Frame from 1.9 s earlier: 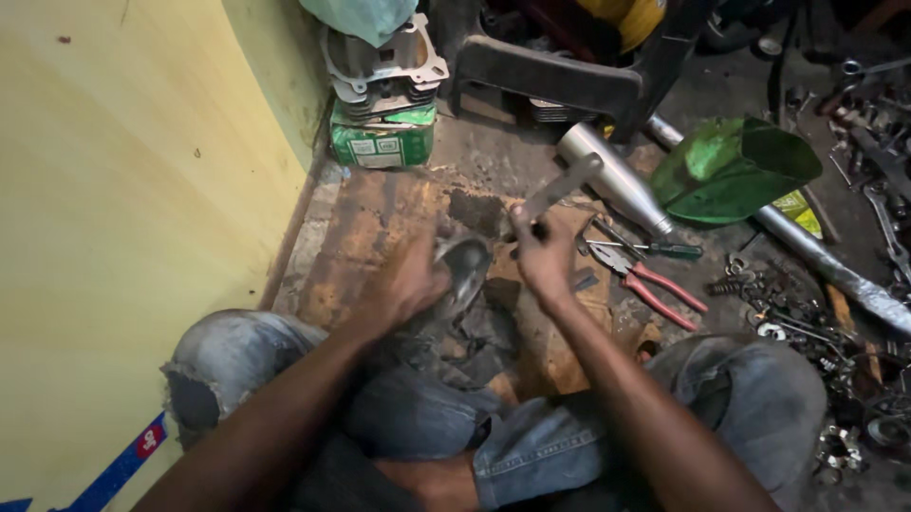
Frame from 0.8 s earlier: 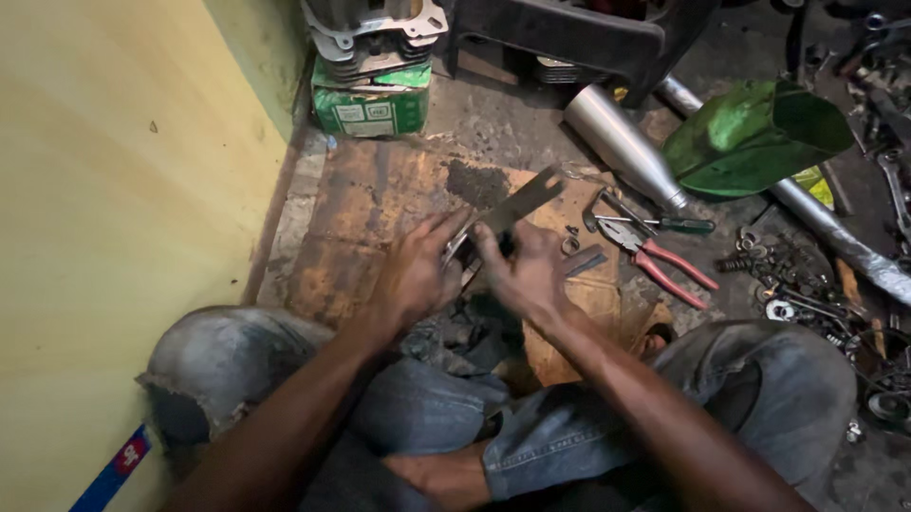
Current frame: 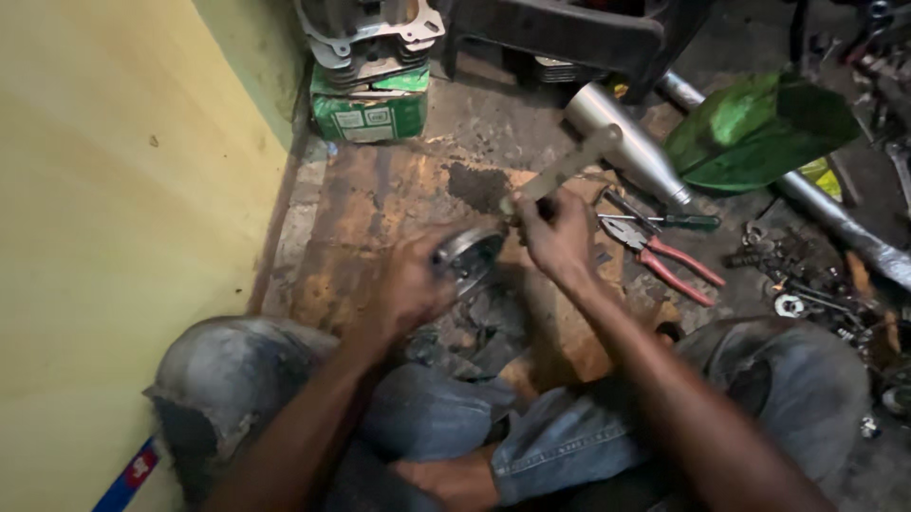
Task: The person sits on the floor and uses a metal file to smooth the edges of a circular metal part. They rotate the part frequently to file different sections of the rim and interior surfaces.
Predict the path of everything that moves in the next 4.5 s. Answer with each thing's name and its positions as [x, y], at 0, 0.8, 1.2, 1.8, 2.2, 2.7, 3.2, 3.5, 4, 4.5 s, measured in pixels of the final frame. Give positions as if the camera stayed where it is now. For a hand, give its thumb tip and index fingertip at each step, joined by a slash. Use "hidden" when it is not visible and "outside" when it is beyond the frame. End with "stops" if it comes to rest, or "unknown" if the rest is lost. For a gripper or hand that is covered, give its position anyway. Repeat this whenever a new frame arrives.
flat metal file blade: [561, 171] [529, 183] [522, 189] [478, 245] [482, 246] [488, 245] [494, 242] [490, 222] [466, 229] [490, 209]
circular metal cover part: [468, 257] [475, 259] [480, 258] [464, 276] [465, 273] [464, 272] [478, 284] [472, 286] [474, 294] [478, 287]
left hand: [444, 270]/[466, 221] [468, 269]/[465, 250] [467, 278]/[462, 248] [453, 274]/[467, 255] [456, 276]/[474, 251] [460, 267]/[470, 251] [446, 284]/[469, 261] [465, 280]/[476, 259] [478, 281]/[489, 260] [473, 277]/[471, 268]
right hand: [521, 193]/[522, 202] [501, 213]/[501, 221] [500, 228]/[502, 228] [482, 261]/[468, 248] [502, 265]/[473, 249] [503, 264]/[467, 253] [504, 262]/[474, 252] [493, 261]/[476, 252] [501, 268]/[480, 259] [496, 263]/[481, 247]

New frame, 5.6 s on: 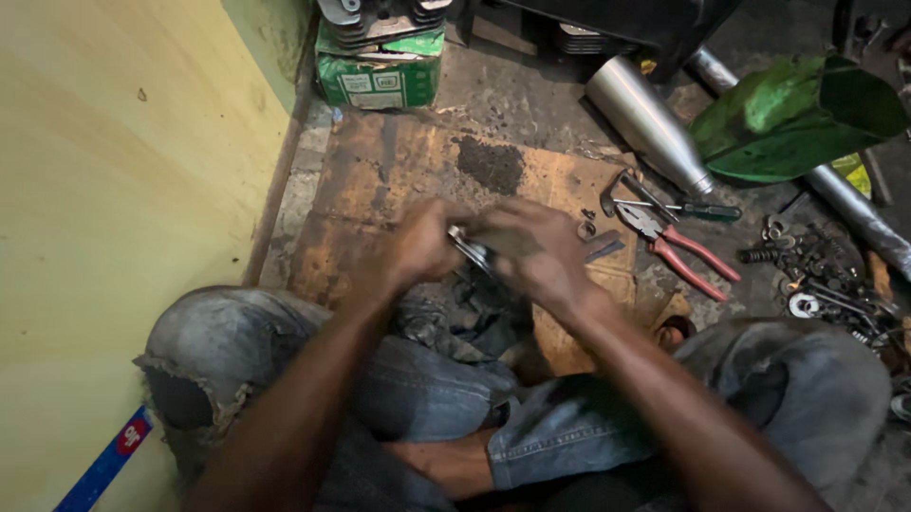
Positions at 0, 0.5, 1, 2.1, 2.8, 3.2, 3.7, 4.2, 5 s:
flat metal file blade: [498, 242] [522, 254] [531, 193] [490, 208] [500, 195] [499, 196] [549, 172] [532, 180] [498, 214]
circular metal cover part: [473, 252] [457, 232] [452, 231] [434, 265] [440, 270] [442, 268] [451, 263] [458, 272] [455, 283]
left hand: [463, 248]/[479, 225] [446, 211]/[455, 189] [436, 205]/[420, 152] [450, 193]/[462, 210] [452, 194]/[479, 220] [458, 199]/[477, 224] [449, 182]/[476, 214] [455, 192]/[484, 212] [463, 195]/[494, 217]
right hand: [503, 240]/[475, 237] [512, 235]/[484, 237] [484, 230]/[483, 222] [456, 246]/[452, 244] [462, 244]/[452, 225] [470, 247]/[459, 238] [486, 211]/[485, 210] [463, 218]/[465, 203] [455, 234]/[458, 216]

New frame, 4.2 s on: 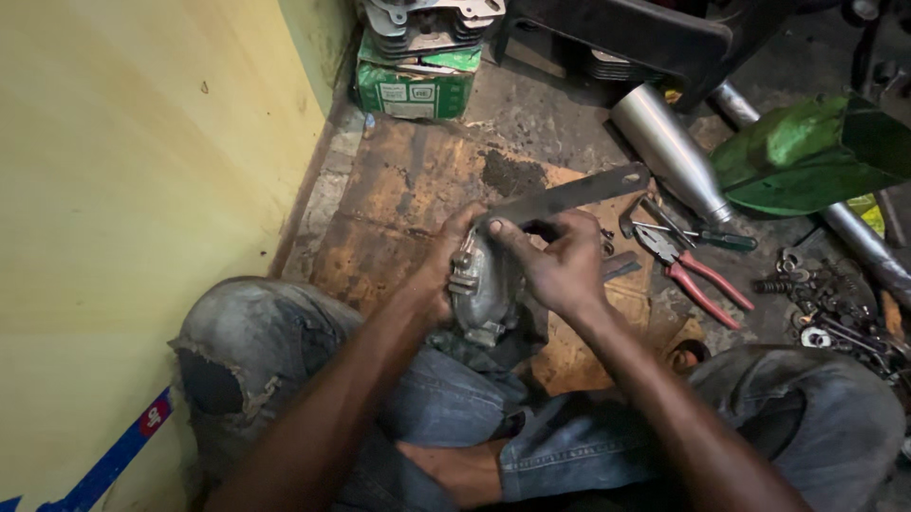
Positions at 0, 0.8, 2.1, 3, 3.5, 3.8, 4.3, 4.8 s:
flat metal file blade: [564, 196] [527, 227] [555, 242] [561, 230] [561, 232] [573, 220] [539, 303] [573, 218]
circular metal cover part: [483, 282] [478, 292] [485, 273] [488, 280] [495, 283] [489, 267] [470, 255] [481, 254]
left hand: [485, 204]/[512, 224] [492, 208]/[520, 230] [467, 202]/[497, 225] [488, 202]/[521, 223] [503, 209]/[525, 231] [482, 194]/[515, 219] [461, 189]/[488, 210] [466, 187]/[521, 197]
right hand: [495, 229]/[496, 215] [484, 244]/[488, 226] [495, 239]/[504, 232] [505, 245]/[521, 237] [511, 228]/[511, 218] [517, 230]/[515, 225] [489, 272]/[482, 256] [501, 239]/[506, 224]

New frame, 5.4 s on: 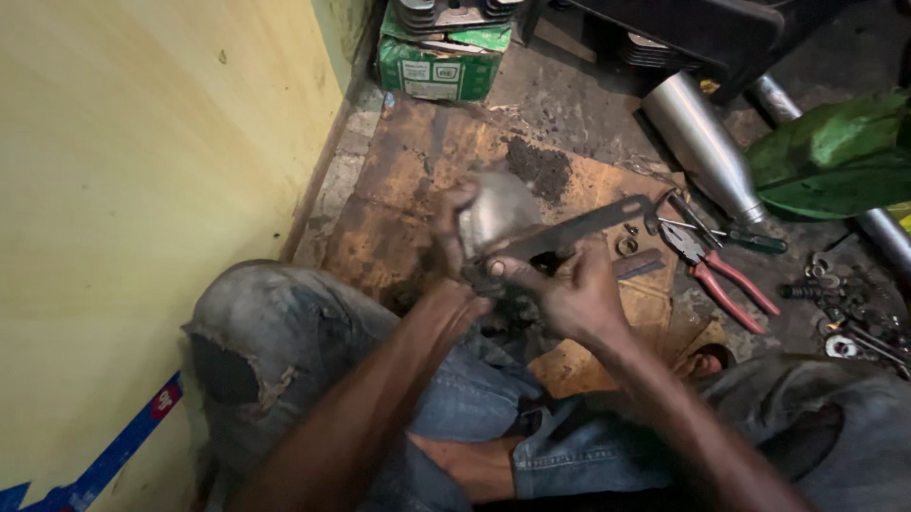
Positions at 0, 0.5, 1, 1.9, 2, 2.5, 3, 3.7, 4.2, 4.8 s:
flat metal file blade: [567, 232] [571, 228] [596, 213] [581, 277] [576, 252] [586, 273] [565, 260] [578, 250] [593, 229] [566, 254]
circular metal cover part: [497, 228] [493, 231] [505, 227] [476, 204] [483, 203] [487, 206] [481, 208] [478, 206] [474, 209] [481, 216]
left hand: [467, 189]/[503, 192] [467, 193]/[503, 189] [508, 189]/[525, 198] [511, 195]/[440, 121] [523, 197]/[450, 117] [521, 201]/[452, 118] [511, 204]/[448, 131] [510, 201]/[447, 128] [513, 200]/[449, 125] [512, 209]/[457, 126]
right hand: [505, 256]/[509, 248] [500, 255]/[511, 244] [525, 249]/[524, 239] [530, 258]/[522, 274] [551, 245]/[538, 249] [546, 262]/[520, 263] [542, 258]/[516, 257] [531, 279]/[518, 279] [542, 262]/[529, 262] [542, 258]/[520, 252]

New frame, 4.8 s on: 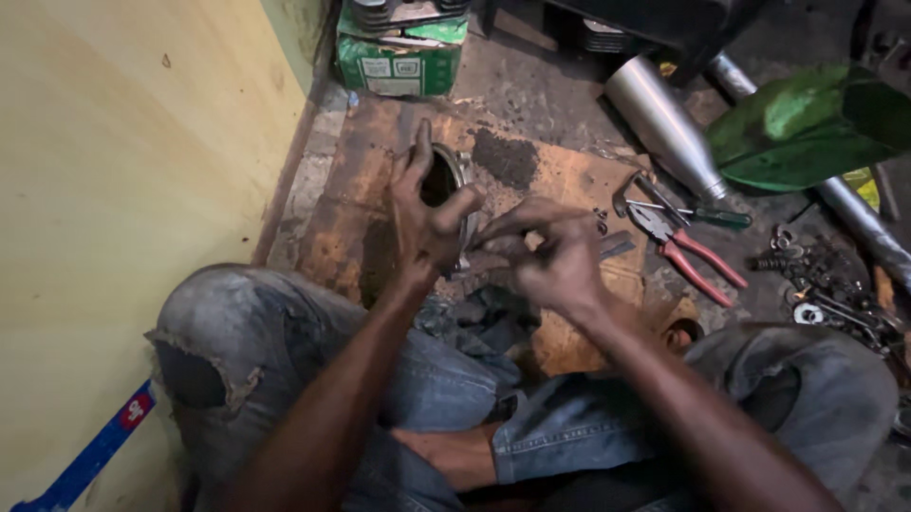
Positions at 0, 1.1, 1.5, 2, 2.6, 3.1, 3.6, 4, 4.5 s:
flat metal file blade: [534, 235] [547, 241] [533, 264] [543, 258] [513, 307] [541, 250] [552, 227] [526, 280] [550, 221]
circular metal cover part: [448, 202] [465, 218] [456, 231] [462, 209] [454, 221] [459, 229] [446, 229] [449, 222] [458, 234]
left hand: [477, 192]/[419, 112] [473, 183]/[481, 187] [450, 172]/[462, 178] [458, 169]/[476, 174] [441, 171]/[458, 177] [459, 172]/[474, 187] [430, 163]/[446, 171] [439, 169]/[448, 163] [452, 170]/[472, 189]
right hand: [511, 241]/[488, 235] [518, 243]/[483, 243] [490, 237]/[470, 242] [492, 246]/[476, 248] [470, 251]/[463, 246] [493, 240]/[474, 246] [510, 213]/[494, 219] [479, 243]/[468, 242] [516, 221]/[502, 224]

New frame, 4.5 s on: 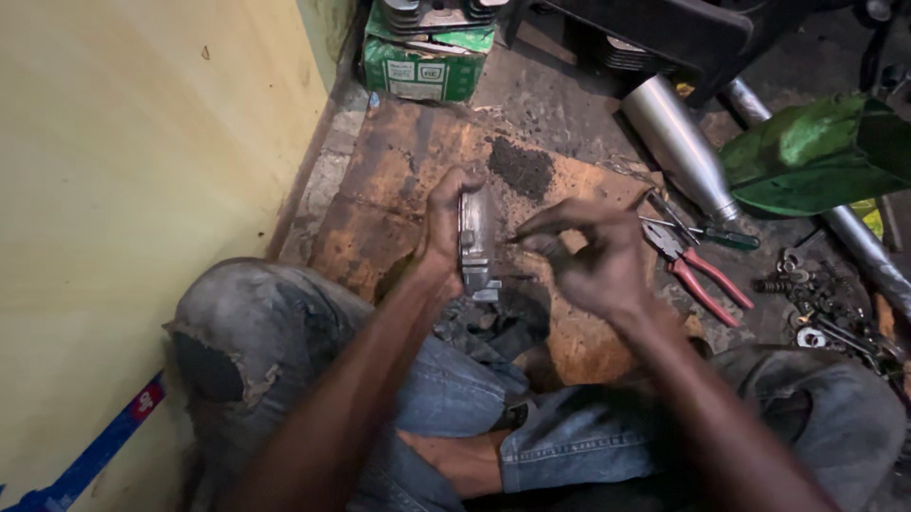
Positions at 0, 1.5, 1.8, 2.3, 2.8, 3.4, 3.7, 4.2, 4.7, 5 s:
flat metal file blade: [572, 232] [552, 240] [538, 280] [505, 216] [501, 224] [527, 206] [567, 187] [591, 180] [610, 188] [589, 207]
circular metal cover part: [477, 240] [488, 267] [493, 271] [486, 279] [482, 276] [479, 245] [490, 228] [482, 221] [497, 226] [499, 231]
left hand: [475, 175]/[492, 195] [461, 184]/[504, 209] [460, 188]/[503, 212] [461, 194]/[508, 223] [466, 189]/[505, 216] [469, 176]/[500, 196] [478, 156]/[497, 169] [468, 145]/[507, 171] [482, 164]/[506, 185] [483, 159]/[495, 186]
right hand: [537, 230]/[524, 233] [518, 235]/[497, 230] [501, 260]/[493, 233] [512, 248]/[488, 236] [506, 254]/[494, 237] [510, 243]/[508, 229] [532, 220]/[520, 210] [554, 201]/[554, 201] [552, 199]/[546, 199] [535, 212]/[526, 199]

